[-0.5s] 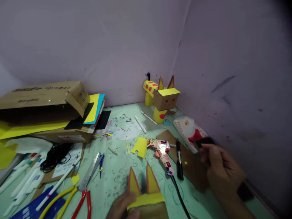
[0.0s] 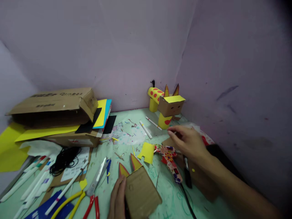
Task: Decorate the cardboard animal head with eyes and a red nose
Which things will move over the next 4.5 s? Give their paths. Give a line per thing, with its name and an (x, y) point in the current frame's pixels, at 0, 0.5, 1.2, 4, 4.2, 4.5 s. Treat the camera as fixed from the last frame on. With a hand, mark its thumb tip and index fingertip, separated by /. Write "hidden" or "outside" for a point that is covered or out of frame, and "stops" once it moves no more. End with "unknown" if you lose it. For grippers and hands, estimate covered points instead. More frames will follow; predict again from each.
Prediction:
black pen: (187, 172) (187, 172) (187, 172) (186, 166) (187, 167) (185, 179)
white marker with red band: (154, 123) (154, 123) (146, 119) hidden hidden (122, 174)
right hand: (170, 132)/(166, 132) (145, 129)/(146, 125) (146, 126)/(147, 122) (191, 166)/(180, 169) (193, 168)/(182, 170) (197, 176)/(186, 176)

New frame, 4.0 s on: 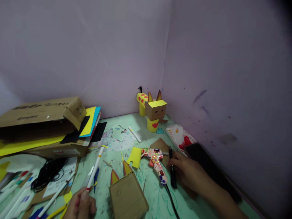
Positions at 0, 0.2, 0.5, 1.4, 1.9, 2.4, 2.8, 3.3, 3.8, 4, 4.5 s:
black pen: (172, 167) (173, 169) (172, 181) (183, 157) (185, 158) (187, 159) (189, 132) (171, 110) (171, 107) (174, 109) (187, 168)
white marker with red band: hidden hidden (101, 171) (104, 173) (107, 169) (105, 171) (104, 173) (104, 175) (105, 173) (105, 173) (108, 172)
right hand: (176, 167)/(166, 171) (178, 169)/(168, 171) (181, 176)/(172, 177) (184, 160)/(174, 158) unknown

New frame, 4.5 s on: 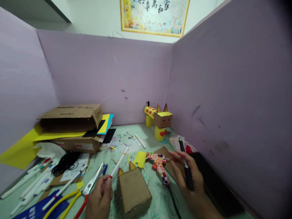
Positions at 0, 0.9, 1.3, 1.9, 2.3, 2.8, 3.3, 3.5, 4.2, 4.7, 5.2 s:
cardboard animal head with pointed ears: (134, 192) (134, 192) (133, 191) outside outside (134, 165) (140, 152) (139, 156) (135, 170) (135, 187) (134, 185)
black pen: (186, 164) (153, 176) (151, 183) outside outside outside outside outside outside (173, 168) (159, 176)
white marker with red band: (119, 162) (123, 169) (115, 166) stops
left hand: (112, 178)/(112, 181) (111, 180)/(109, 174) (114, 177)/(111, 168) outside/(113, 215) outside/(119, 212) (127, 161)/(115, 143) (132, 147)/(132, 141) unknown
right hand: (172, 164)/(175, 155) (144, 218)/(142, 167) (144, 216)/(141, 172) outside outside outside/(180, 212) outside/(177, 218) outside outside (162, 164)/(165, 164) (149, 176)/(151, 173)

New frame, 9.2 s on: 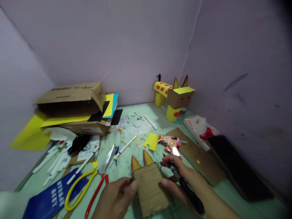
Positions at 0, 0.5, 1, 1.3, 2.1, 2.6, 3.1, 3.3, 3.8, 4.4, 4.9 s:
cardboard animal head with pointed ears: (151, 189) (140, 167) (142, 169) (141, 169) (145, 172) stops
black pen: (185, 186) (177, 183) (179, 179) (198, 163) (199, 175) (192, 170) (202, 177) (197, 176) (195, 176) (195, 177) (195, 179)
left hand: (140, 181)/(139, 194) (141, 175)/(126, 151) (145, 175)/(134, 153) (139, 172)/(132, 151) (144, 170)/(135, 154) (144, 171)/(132, 153) stops
right hand: (162, 182)/(161, 165) (156, 171)/(158, 159) (157, 166)/(158, 157) (171, 156)/(166, 154) (164, 164)/(164, 168) (161, 161)/(160, 166) (167, 164)/(166, 168) (164, 165)/(163, 169) (162, 164)/(160, 168) (161, 165)/(159, 168) (160, 165)/(158, 168)

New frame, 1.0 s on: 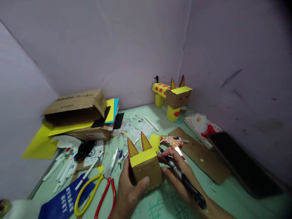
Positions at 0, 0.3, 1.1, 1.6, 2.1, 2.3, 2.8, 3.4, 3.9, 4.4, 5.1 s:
black pen: (182, 178) (200, 161) (201, 173) (194, 168) (204, 174) (200, 174) (198, 174) (198, 174) (197, 176) (198, 178) (198, 174)
right hand: (161, 166)/(161, 157) (173, 156)/(169, 154) (167, 164)/(167, 167) (164, 161)/(163, 166) (170, 163)/(169, 167) (167, 164)/(166, 169) (165, 163)/(163, 168) (164, 164)/(162, 168) (163, 165)/(161, 167) (163, 167)/(161, 170) (165, 164)/(163, 168)

